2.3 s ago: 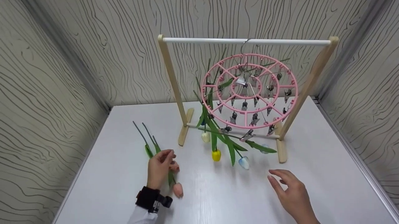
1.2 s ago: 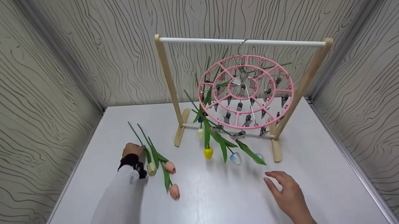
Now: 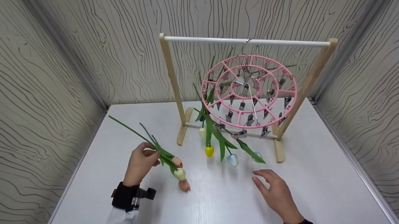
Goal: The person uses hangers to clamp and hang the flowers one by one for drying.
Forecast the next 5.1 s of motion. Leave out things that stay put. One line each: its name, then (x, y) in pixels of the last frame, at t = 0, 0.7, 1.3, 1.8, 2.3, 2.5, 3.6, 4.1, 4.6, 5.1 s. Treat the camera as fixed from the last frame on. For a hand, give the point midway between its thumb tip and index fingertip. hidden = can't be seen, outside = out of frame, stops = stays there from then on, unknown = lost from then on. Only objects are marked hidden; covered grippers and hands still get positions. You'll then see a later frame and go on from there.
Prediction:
white tulip: (155, 148) (202, 168) (217, 172) (218, 172) (221, 177) (223, 178) (232, 162) (229, 159) (228, 154) (225, 150)
left hand: (165, 156) (214, 177) (228, 181) (217, 173) (217, 173) (220, 175) (240, 170) (237, 166) (231, 157) (227, 150)
right hand: (256, 180) (235, 179) (231, 182) (234, 186) (233, 192) (235, 192) (278, 147) (270, 134) (267, 140) (267, 142)

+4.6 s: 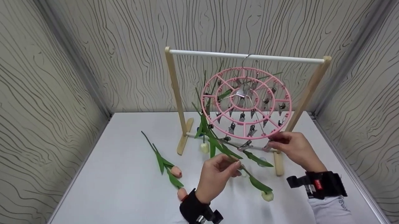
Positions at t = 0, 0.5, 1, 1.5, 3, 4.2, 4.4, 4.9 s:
white tulip: (241, 166) (238, 163) (237, 154) (236, 152) (230, 143) (224, 144) (225, 147) (235, 145)
left hand: (245, 168) (239, 162) (240, 156) (239, 153) (239, 151) (233, 146) (230, 149) (203, 161)
right hand: (272, 147) (273, 149) (265, 154) (262, 154) (256, 155) (270, 172) (271, 172) (274, 176)

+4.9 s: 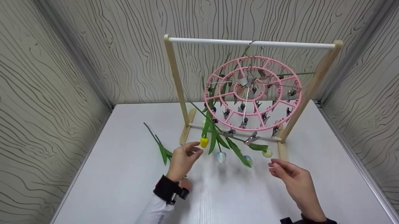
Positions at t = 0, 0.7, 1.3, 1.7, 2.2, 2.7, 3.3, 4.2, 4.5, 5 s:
pink tulip: (161, 147) (161, 144) (157, 143) (156, 131) (162, 132) (176, 145) (199, 161) (207, 164) (203, 165) (188, 157)
left hand: (206, 152) (164, 148) (164, 148) (165, 137) (173, 138) (193, 155) (218, 173) (222, 172) (222, 173) (213, 168)
right hand: (278, 167) (276, 173) (273, 176) (266, 179) (262, 179) (246, 182) (222, 182) (223, 189) (261, 166) (289, 121)

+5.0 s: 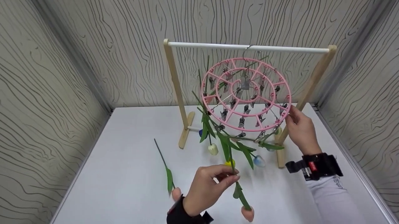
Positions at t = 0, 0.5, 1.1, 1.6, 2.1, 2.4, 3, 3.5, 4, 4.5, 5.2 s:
pink tulip: (234, 174) (233, 175) (233, 177) (233, 178) (234, 179) (233, 177) (233, 162) (235, 147) (238, 142) (244, 143) (244, 146)
pink round clip hanger: (246, 93) (245, 93) (249, 94) (248, 93) (249, 95) (250, 96) stops
left hand: (244, 180) (243, 180) (242, 183) (243, 184) (244, 183) (243, 181) (242, 166) (242, 152) (246, 148) (251, 149) (252, 148)
right hand: (292, 115) (288, 112) (290, 123) (287, 123) (286, 122) (279, 132) (269, 145) (262, 150) (259, 147) (260, 147) (256, 148)

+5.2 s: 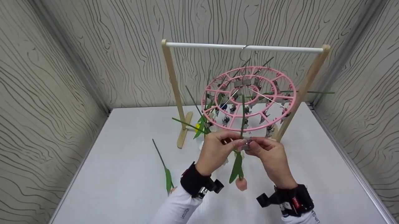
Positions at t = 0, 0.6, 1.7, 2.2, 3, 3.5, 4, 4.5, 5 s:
pink tulip: (241, 143) (242, 138) (246, 140) (247, 142) (254, 137) stops
pink tulip: (166, 169) (166, 169) (166, 169) (166, 169) (166, 169) (166, 168) (163, 170) (175, 162) (206, 170)
left hand: (248, 145) (244, 142) (244, 143) (239, 147) (169, 158) (166, 166) (168, 166) (177, 162) (209, 173)
right hand: (252, 146) (259, 149) (267, 151) (268, 152) (273, 167) (272, 172) (270, 175) (264, 176) (259, 179)

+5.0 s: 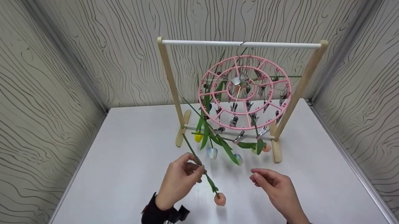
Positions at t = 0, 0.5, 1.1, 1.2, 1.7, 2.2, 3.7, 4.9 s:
pink tulip: (203, 169) (228, 166) (237, 162) (236, 162) (240, 161) (239, 161) (230, 158) (230, 139)
left hand: (208, 171) (234, 171) (241, 165) (241, 163) (246, 161) (247, 161) (238, 157) (239, 140)
right hand: (258, 177) (246, 184) (244, 186) (244, 186) (284, 137) (286, 105) (254, 133) (253, 139)

